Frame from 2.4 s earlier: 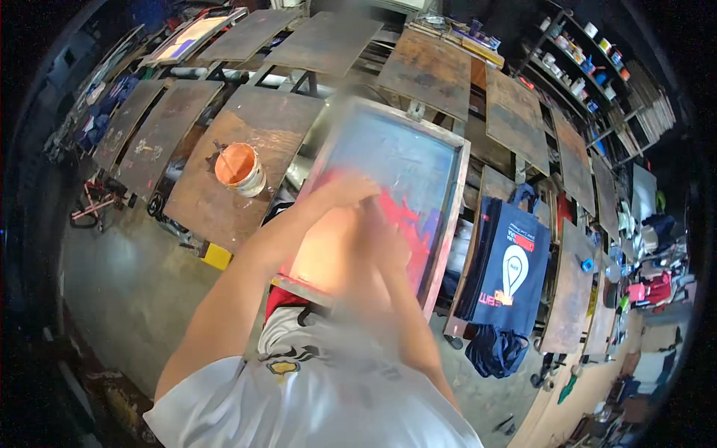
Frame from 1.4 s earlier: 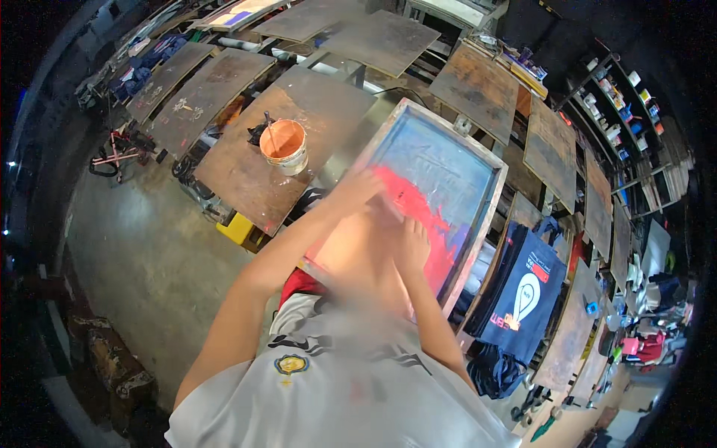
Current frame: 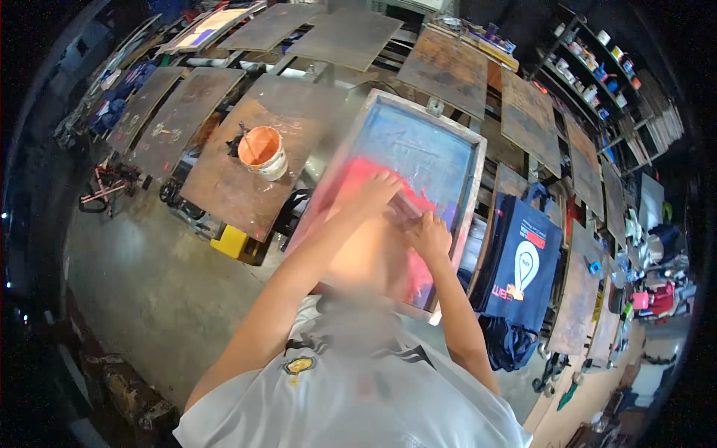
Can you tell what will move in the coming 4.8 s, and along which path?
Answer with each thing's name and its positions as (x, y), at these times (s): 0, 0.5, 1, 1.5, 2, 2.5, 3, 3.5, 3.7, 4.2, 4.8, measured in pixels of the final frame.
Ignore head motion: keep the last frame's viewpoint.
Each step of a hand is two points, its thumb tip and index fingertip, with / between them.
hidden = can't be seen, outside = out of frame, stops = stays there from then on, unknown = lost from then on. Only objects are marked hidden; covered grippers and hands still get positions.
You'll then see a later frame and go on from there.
wooden squeegee: (403, 209) (375, 209) (331, 219) (350, 236) (408, 252) (367, 216) (394, 249) (376, 228) (389, 246) (379, 235) (376, 249)
left hand: (390, 210)/(398, 187) (366, 212)/(372, 187) (326, 229)/(317, 204) (339, 240)/(336, 217) (394, 244)/(416, 237) (356, 209)/(376, 195) (389, 236)/(402, 231) (368, 212)/(390, 207) (378, 235)/(401, 226) (373, 226)/(396, 222) (383, 237)/(402, 241)
right hand: (412, 232)/(426, 220) (384, 230)/(402, 215) (356, 229)/(358, 209) (370, 248)/(375, 239) (394, 277)/(413, 275) (361, 241)/(378, 232) (383, 273)/(402, 266) (361, 245)/(382, 243) (375, 262)/(394, 264) (358, 248)/(380, 256) (354, 255)/(370, 266)

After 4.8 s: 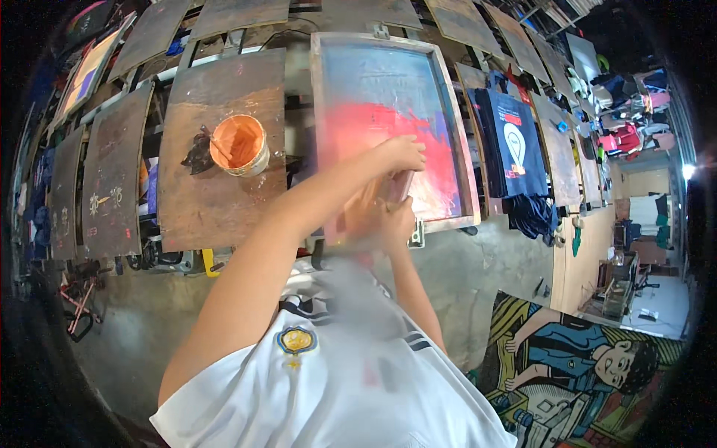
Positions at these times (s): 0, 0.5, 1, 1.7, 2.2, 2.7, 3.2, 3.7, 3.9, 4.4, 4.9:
wooden squeegee: (398, 186) (407, 184) (403, 184) (389, 191) (417, 204) (407, 192) (406, 200) (394, 167) (397, 203) (389, 169) (407, 209)
left hand: (395, 172)/(416, 168) (411, 168)/(419, 168) (382, 180)/(394, 157) (359, 207)/(347, 190) (366, 232)/(358, 220) (349, 218)/(349, 204) (353, 229)/(352, 216) (354, 186)/(349, 172) (348, 228)/(346, 211) (351, 187)/(344, 168) (355, 230)/(352, 211)
right hand: (383, 202)/(402, 204) (388, 203)/(407, 205) (409, 204)/(421, 189) (392, 205)/(385, 191) (402, 222)/(399, 213) (387, 204)/(384, 195) (390, 213)/(388, 203) (386, 172)/(388, 164) (393, 212)/(394, 206) (383, 175)/(383, 166) (399, 212)/(400, 206)

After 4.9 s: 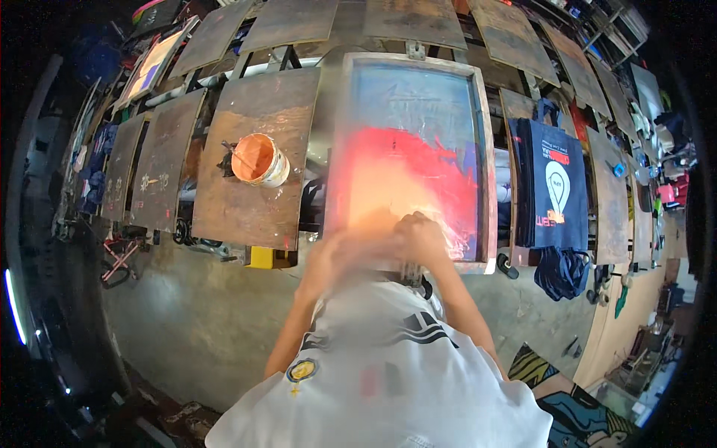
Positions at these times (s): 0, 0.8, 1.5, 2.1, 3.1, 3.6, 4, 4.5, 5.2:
wooden squeegee: (373, 246) (382, 178) (322, 198) hidden (348, 192) stops
left hand: (348, 255)/(346, 236) (337, 220)/(336, 218) (340, 241)/(346, 227) (334, 239)/(336, 227) (329, 239)/(330, 232) (328, 239)/(328, 235) (328, 236)/(328, 233) (326, 232)/(327, 230) (331, 231)/(332, 229)
right hand: (400, 244)/(403, 238) (387, 203)/(410, 193) (340, 200)/(352, 188) (336, 225)/(349, 208) (479, 241)/(498, 227) (477, 237)/(493, 221) (478, 232)/(490, 220) (479, 230)/(491, 220) (481, 232)/(493, 227)

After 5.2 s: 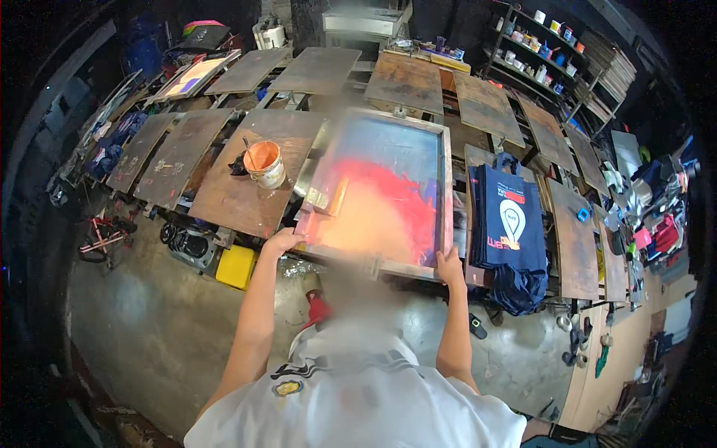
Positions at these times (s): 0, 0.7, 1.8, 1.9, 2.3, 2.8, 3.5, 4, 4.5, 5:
screen printing frame with red and orange ink: (381, 190) (380, 187) (382, 174) (383, 175) (385, 175) (386, 178) (390, 158) (303, 175) (259, 197) (250, 202)
left hand: (306, 236)/(308, 237) (308, 243)/(309, 242) (304, 227)/(313, 240) (302, 227)/(310, 239) (303, 225)/(311, 238) (302, 223)/(308, 240) (293, 212)/(300, 226) (233, 291)/(246, 298) (258, 347)/(267, 339) (274, 340)/(278, 335)
right hand: (438, 252)/(451, 251) (440, 259)/(452, 256) (439, 251)/(443, 256) (439, 252)/(445, 254) (439, 255)/(445, 259) (440, 259)/(448, 266) (447, 242)/(458, 251) (414, 243)/(421, 241) (381, 211)/(383, 208) (345, 195)/(348, 193)

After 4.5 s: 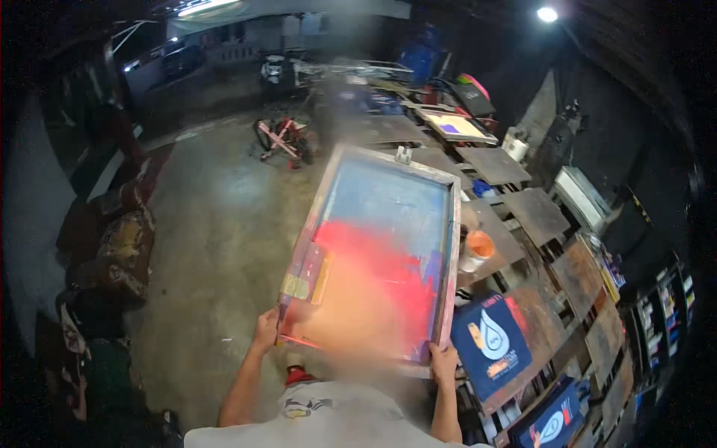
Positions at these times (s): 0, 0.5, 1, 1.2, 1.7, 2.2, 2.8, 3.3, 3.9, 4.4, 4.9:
screen printing frame with red and orange ink: (375, 255) (360, 250) (355, 238) (359, 237) (362, 237) (378, 252) (392, 272) (385, 295) (397, 284) (398, 272) (396, 277)
left hand: (276, 309)/(286, 313) (288, 319)/(294, 321) (288, 311)/(295, 315) (289, 310)/(296, 313) (287, 298)/(293, 302) (287, 292)/(292, 301) (281, 289)/(286, 295) (267, 273)/(266, 288) (289, 257)/(290, 267) (299, 249)/(301, 251) (292, 257)/(295, 251)
right hand: (432, 345)/(437, 346) (431, 312)/(436, 313) (422, 300)/(427, 302) (424, 302)/(430, 302) (418, 309)/(422, 312) (413, 337)/(416, 341) (401, 374)/(405, 379) (379, 408)/(382, 407) (386, 386)/(391, 390) (382, 366)/(393, 374) (372, 377)/(387, 383)

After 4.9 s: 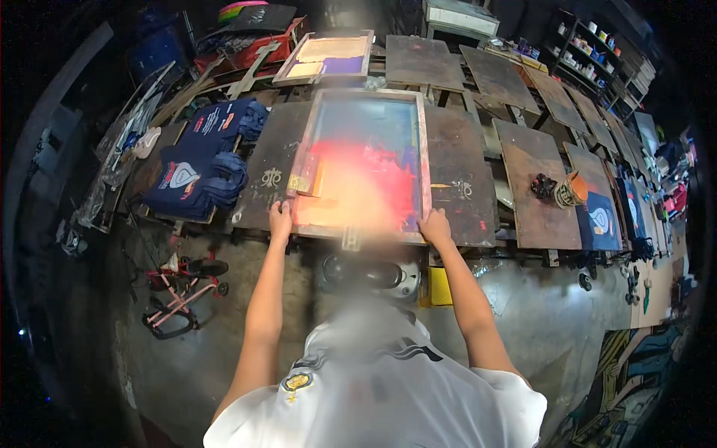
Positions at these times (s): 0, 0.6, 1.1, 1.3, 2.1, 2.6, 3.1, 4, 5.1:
navy printed tote bag: (599, 221) (599, 221) (599, 221) (599, 221) (599, 221) (599, 221) (631, 189) (602, 201) (615, 195)
left hand: (285, 201)/(282, 201) (308, 272)/(317, 283) (383, 300)/(383, 304) (410, 283)/(409, 296) (563, 282)/(561, 288) (570, 234)/(558, 243) (576, 231)/(577, 237) (603, 210)/(602, 210) (619, 227)/(616, 226)
right hand: (416, 220)/(430, 217) (426, 254)/(432, 249) (440, 318)/(439, 314) (466, 319)/(467, 313) (571, 295)/(570, 293) (610, 258)/(609, 257) (623, 229)/(624, 229) (617, 229)/(619, 227) (606, 210)/(606, 210)

